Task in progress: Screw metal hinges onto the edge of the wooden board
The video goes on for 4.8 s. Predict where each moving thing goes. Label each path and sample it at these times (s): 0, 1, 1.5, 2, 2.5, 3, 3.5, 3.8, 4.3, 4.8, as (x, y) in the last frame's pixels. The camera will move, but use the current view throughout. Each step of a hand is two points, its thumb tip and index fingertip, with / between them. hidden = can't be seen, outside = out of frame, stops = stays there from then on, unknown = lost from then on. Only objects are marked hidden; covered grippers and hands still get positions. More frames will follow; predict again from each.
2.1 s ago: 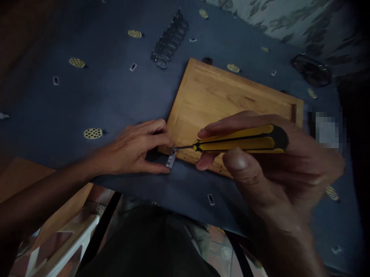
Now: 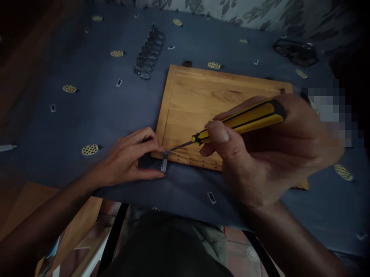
yellow and black screwdriver: (232, 125) (222, 134) (217, 142) (207, 139) (206, 146) (242, 126) (224, 132) (218, 134) (209, 149) (201, 139)
right hand: (198, 121)/(213, 142) (194, 132)/(198, 142) (180, 142)/(200, 155) (177, 149)/(182, 154) (165, 158)/(189, 158) (217, 131)/(212, 124) (193, 142)/(202, 134) (190, 141)/(197, 140) (167, 156)/(189, 151) (175, 150)/(179, 144)

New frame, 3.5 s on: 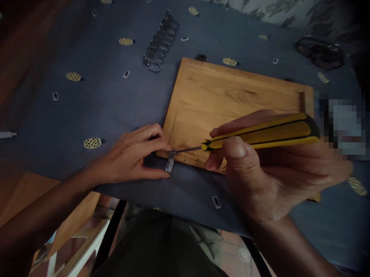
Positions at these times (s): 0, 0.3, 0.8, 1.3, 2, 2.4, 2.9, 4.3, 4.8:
yellow and black screwdriver: (249, 136) (240, 137) (230, 153) (223, 142) (225, 140) (226, 148) hidden (225, 147) hidden
right hand: (207, 143)/(223, 136) (204, 142)/(215, 143) (177, 157)/(205, 154) (188, 152)/(196, 146) (195, 153)/(201, 127) (184, 152)/(196, 149) unknown

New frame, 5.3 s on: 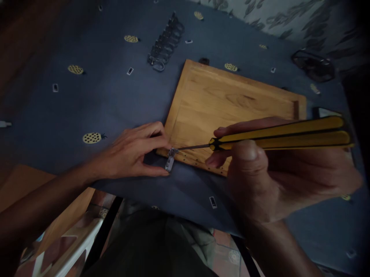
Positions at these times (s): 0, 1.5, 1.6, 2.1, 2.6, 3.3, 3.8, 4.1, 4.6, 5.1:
yellow and black screwdriver: hidden (235, 139) (264, 141) (241, 140) (234, 145) (229, 146) (226, 140) (268, 137) (250, 137) (254, 139)

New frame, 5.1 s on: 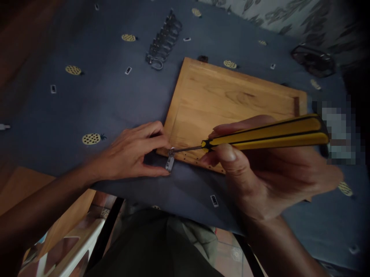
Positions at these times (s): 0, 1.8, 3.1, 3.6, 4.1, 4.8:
yellow and black screwdriver: (254, 137) hidden (231, 149) (228, 151) (280, 117) (247, 116)

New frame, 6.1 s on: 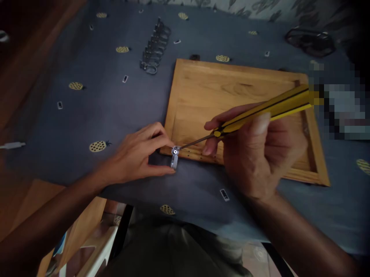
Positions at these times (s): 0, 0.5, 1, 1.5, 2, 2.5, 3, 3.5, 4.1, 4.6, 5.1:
yellow and black screwdriver: (247, 119) (232, 122) (218, 130) (227, 128) (237, 126) (236, 133) (231, 142) (226, 130) (228, 130) (244, 124) (261, 118)
right hand: (249, 114)/(224, 119) (220, 124)/(203, 125) (186, 135)/(191, 149) unknown

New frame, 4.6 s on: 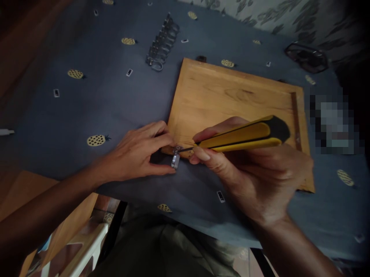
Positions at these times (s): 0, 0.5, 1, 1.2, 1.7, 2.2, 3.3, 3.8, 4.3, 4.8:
yellow and black screwdriver: (258, 128) (278, 123) (260, 126) (254, 128) (245, 131) (238, 129) (241, 129) (240, 124) (235, 125) (240, 124)

